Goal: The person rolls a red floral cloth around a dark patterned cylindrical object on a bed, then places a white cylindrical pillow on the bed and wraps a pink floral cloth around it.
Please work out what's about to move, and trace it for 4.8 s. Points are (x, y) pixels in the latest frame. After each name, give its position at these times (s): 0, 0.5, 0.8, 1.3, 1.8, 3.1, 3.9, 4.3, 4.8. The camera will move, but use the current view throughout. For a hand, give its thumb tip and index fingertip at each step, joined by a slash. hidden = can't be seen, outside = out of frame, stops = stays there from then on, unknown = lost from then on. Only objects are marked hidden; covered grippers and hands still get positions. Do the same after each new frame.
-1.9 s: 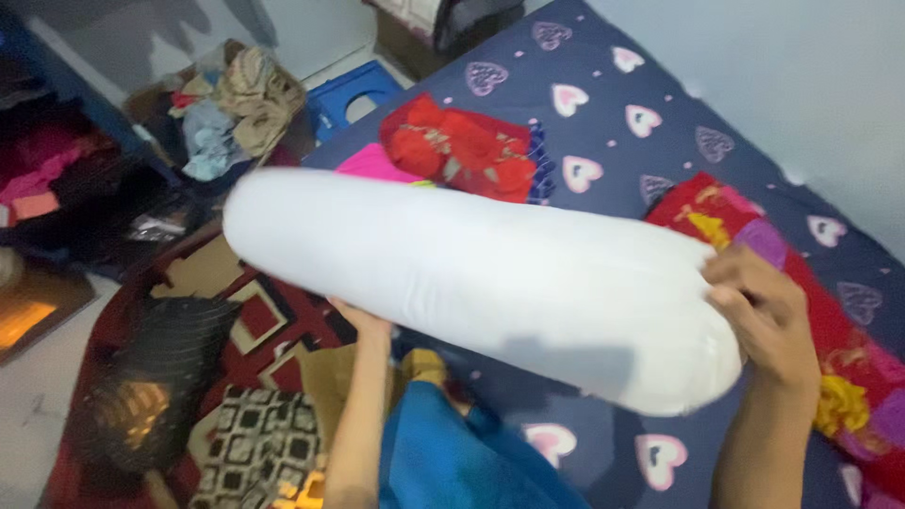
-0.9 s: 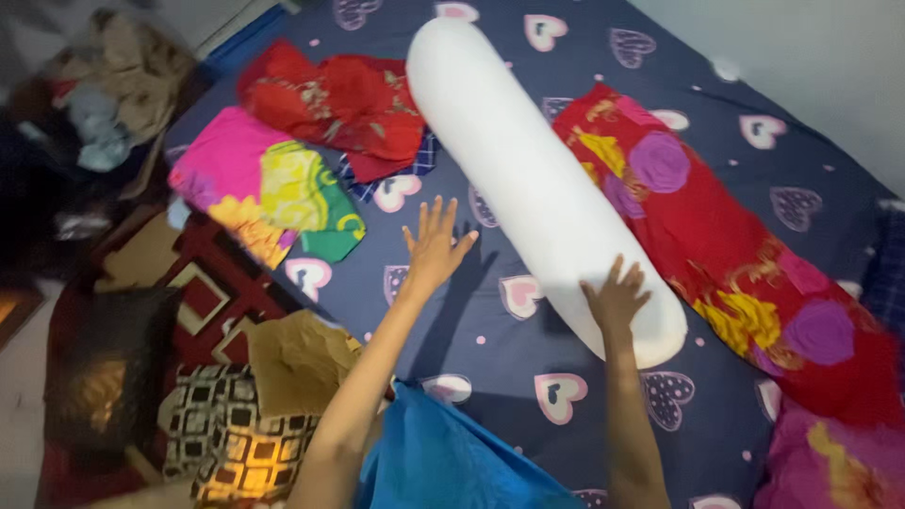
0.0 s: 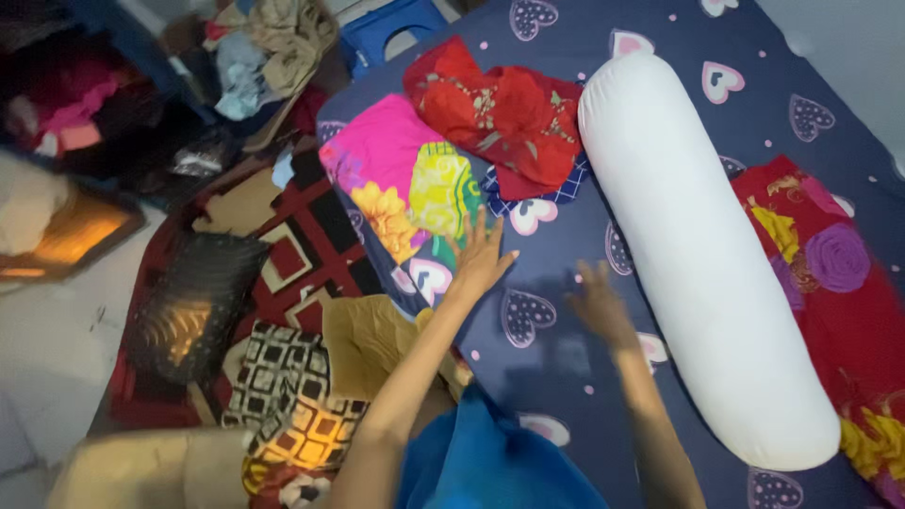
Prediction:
red floral cloth: (495, 116) (495, 116) (495, 116) (529, 91) (623, 53) (592, 288) stops
green and yellow patterned cloth: (445, 195) (445, 195) (445, 195) (445, 195) (445, 195) (457, 205) (532, 155) (517, 158) (543, 176)
pink floral bolster cover: (375, 170) (375, 170) (375, 170) (375, 170) (375, 170) (375, 170) (414, 176) (413, 166) (506, 80)
left hand: (518, 252)/(500, 210) (470, 221)/(460, 187) (463, 231)/(462, 200) (457, 228)/(457, 206) (502, 216)/(495, 187) (461, 243)/(443, 213) (426, 233)/(415, 234) (425, 200)/(422, 207) (539, 138)/(541, 130)
right hand: (569, 301)/(583, 264) (492, 238)/(506, 205) (506, 219)/(512, 208) (574, 167)/(578, 161) (784, 47)/(808, 41) (472, 245)/(477, 221) (593, 156)/(577, 150) (593, 182)/(589, 187) (567, 233)/(559, 230)

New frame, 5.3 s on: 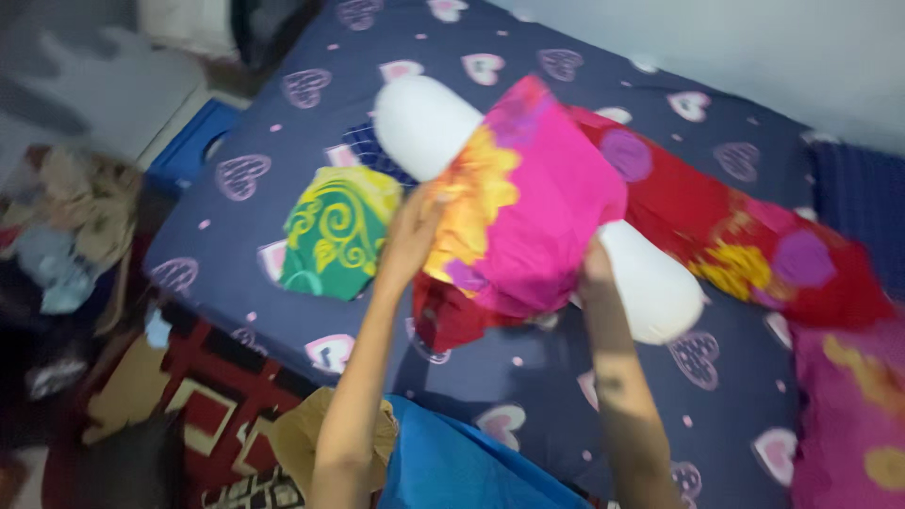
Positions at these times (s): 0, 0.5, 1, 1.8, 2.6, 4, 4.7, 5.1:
pink floral bolster cover: (526, 205) (677, 215) (612, 273) (625, 277) (585, 229) (219, 149) (283, 196) (301, 199)
left hand: (443, 201)/(439, 180) (643, 270)/(624, 233) (564, 226)/(568, 217) (645, 216)/(652, 190) (448, 127)/(472, 115) (309, 94)/(317, 81) (425, 148)/(438, 140) (450, 149)/(451, 167)
right hand: (576, 226)/(559, 207) (655, 241)/(623, 237) (706, 279)/(705, 252) (675, 286)/(697, 231) (729, 259)/(724, 253) (419, 122)/(415, 105) (462, 176)/(465, 153) (500, 165)/(503, 157)

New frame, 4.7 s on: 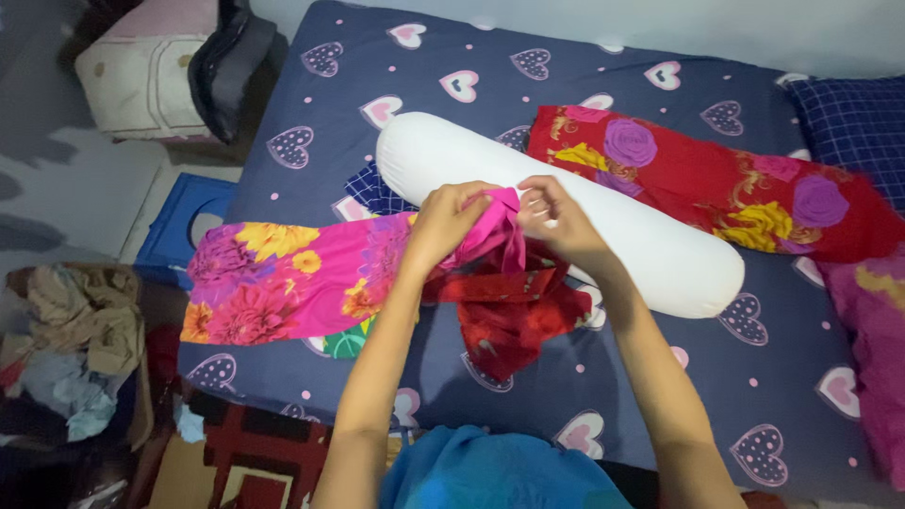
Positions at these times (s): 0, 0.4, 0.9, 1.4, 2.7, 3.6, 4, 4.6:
white bolster pillow: (580, 219) (580, 219) (580, 219) (580, 219) (579, 199) (597, 257) (564, 278) (676, 330)
pink floral bolster cover: (339, 276) (358, 273) (352, 261) (351, 252) (324, 239) (356, 252) (336, 272) (356, 277)
left hand: (490, 200)/(498, 189) (509, 193)/(508, 209) (417, 150)/(429, 146) (424, 164)/(421, 158) (380, 163)/(385, 164) (428, 205)/(440, 198) (457, 220)/(448, 211) (518, 202)/(515, 198)
right hand: (527, 217)/(523, 194) (559, 197)/(561, 188) (548, 215)/(549, 202) (553, 225)/(550, 213) (591, 175)/(601, 178) (700, 251)/(705, 241) (677, 260)/(671, 252) (836, 318)/(826, 313)

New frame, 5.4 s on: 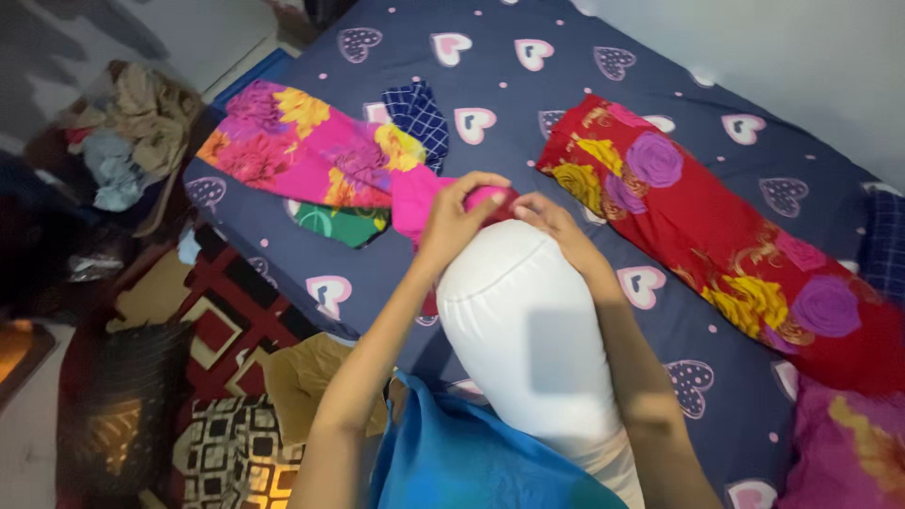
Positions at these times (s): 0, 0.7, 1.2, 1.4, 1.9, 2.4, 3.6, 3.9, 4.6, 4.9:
pink floral bolster cover: (332, 163) (330, 172) (336, 174) (337, 180) (334, 174) (308, 159) (346, 151) (355, 167) (348, 191) (347, 183)
left hand: (497, 199)/(502, 185) (450, 193)/(454, 179) (396, 204)/(402, 179) (437, 209)/(447, 189) (361, 179)/(374, 150) (238, 120)/(248, 113) (363, 256)/(366, 240) (369, 279)/(369, 262) (372, 303)/(362, 300) (361, 298)/(355, 294)
right hand: (515, 213)/(510, 211) (529, 212)/(525, 207) (505, 278)/(513, 265) (488, 288)/(512, 252) (539, 177)/(531, 155) (431, 139)/(437, 142) (463, 204)/(460, 202) (474, 238)/(473, 235) (453, 266)/(449, 257) (444, 260)/(441, 249)

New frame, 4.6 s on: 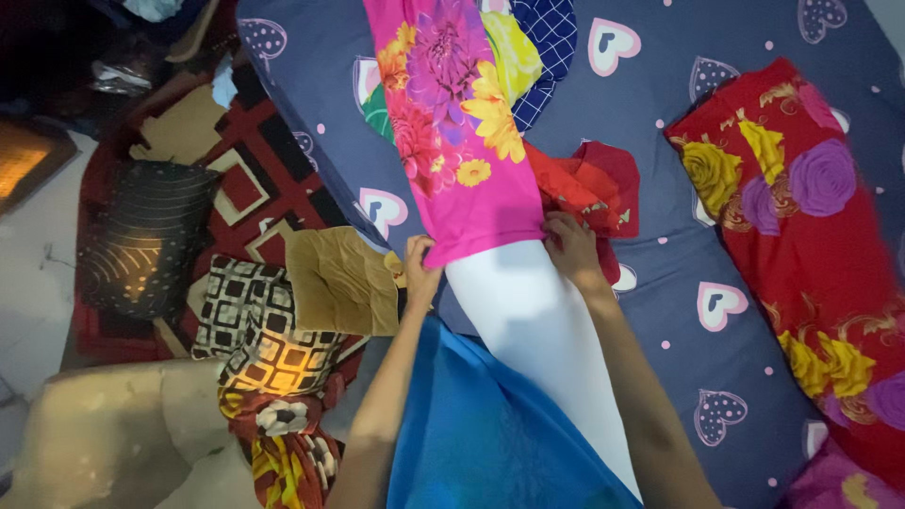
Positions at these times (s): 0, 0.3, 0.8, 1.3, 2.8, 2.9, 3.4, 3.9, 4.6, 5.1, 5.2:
white bolster pillow: (563, 368) (563, 368) (558, 371) (576, 367) (570, 383) (576, 386) (589, 394) (608, 382) (597, 392) (582, 385) (580, 384)
pink floral bolster cover: (452, 106) (450, 90) (456, 99) (469, 87) (512, 97) (514, 97) (536, 101) (569, 71) (565, 70) (528, 104) (510, 114)
left hand: (444, 252)/(434, 246) (429, 238)/(424, 232) (437, 236)/(436, 223) (476, 231)/(472, 226) (521, 261)/(514, 237) (532, 257)/(529, 236) (601, 276)/(573, 230) (575, 249)/(574, 218) (589, 223)/(591, 210) (637, 292)/(646, 282) (635, 284)/(636, 266)
right hand: (548, 239)/(547, 227) (538, 226)/(539, 212) (534, 209)/(532, 204) (567, 206)/(569, 204) (624, 228)/(626, 211) (621, 224)/(623, 209) (631, 233)/(628, 223) (603, 240)/(626, 220) (607, 259)/(637, 236) (582, 268)/(606, 249) (590, 266)/(605, 247)

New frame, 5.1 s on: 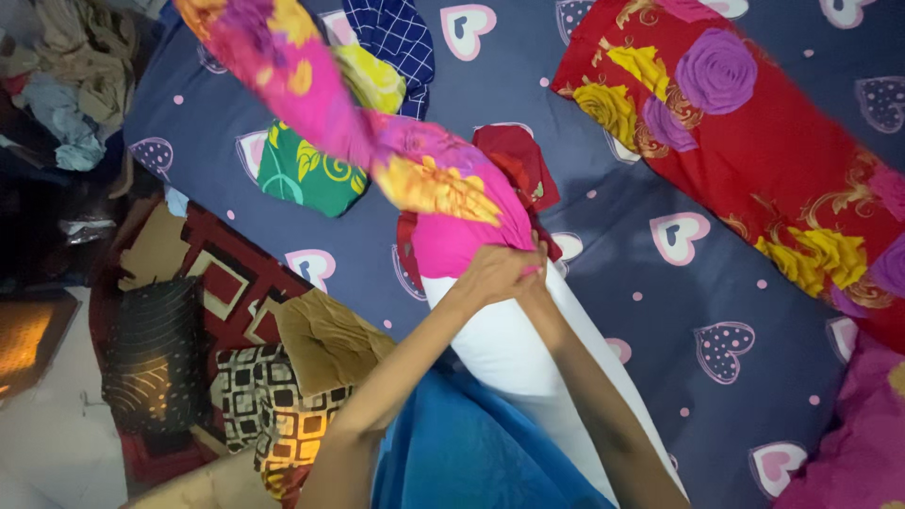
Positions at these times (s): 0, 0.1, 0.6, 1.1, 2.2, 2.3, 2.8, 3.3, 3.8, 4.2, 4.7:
white bolster pillow: (544, 368) (544, 368) (571, 355) (577, 357) (551, 327) (541, 327) (546, 303) (546, 303) (549, 319) (616, 303) (574, 288)
pink floral bolster cover: (361, 139) (347, 154) (366, 112) (370, 125) (355, 125) (352, 126) (346, 111) (350, 111) (358, 107) (338, 107) (320, 105)
left hand: (527, 269)/(533, 256) (515, 264)/(512, 246) (473, 241)/(461, 226) (520, 222)/(508, 190) (463, 184)/(461, 168) (459, 184)/(457, 171) (474, 177)/(474, 171) (489, 217)/(485, 205) (479, 215)/(472, 205) (462, 252)/(452, 235) (444, 181)/(428, 166)
right hand: (497, 258)/(509, 232) (505, 253)/(511, 229) (490, 237)/(517, 215) (460, 281)/(475, 241) (545, 263)/(560, 269) (525, 267)/(546, 264) (472, 238)/(485, 197) (488, 232)/(495, 204) (567, 234)/(577, 236) (516, 250)/(547, 238) (501, 249)/(532, 222)

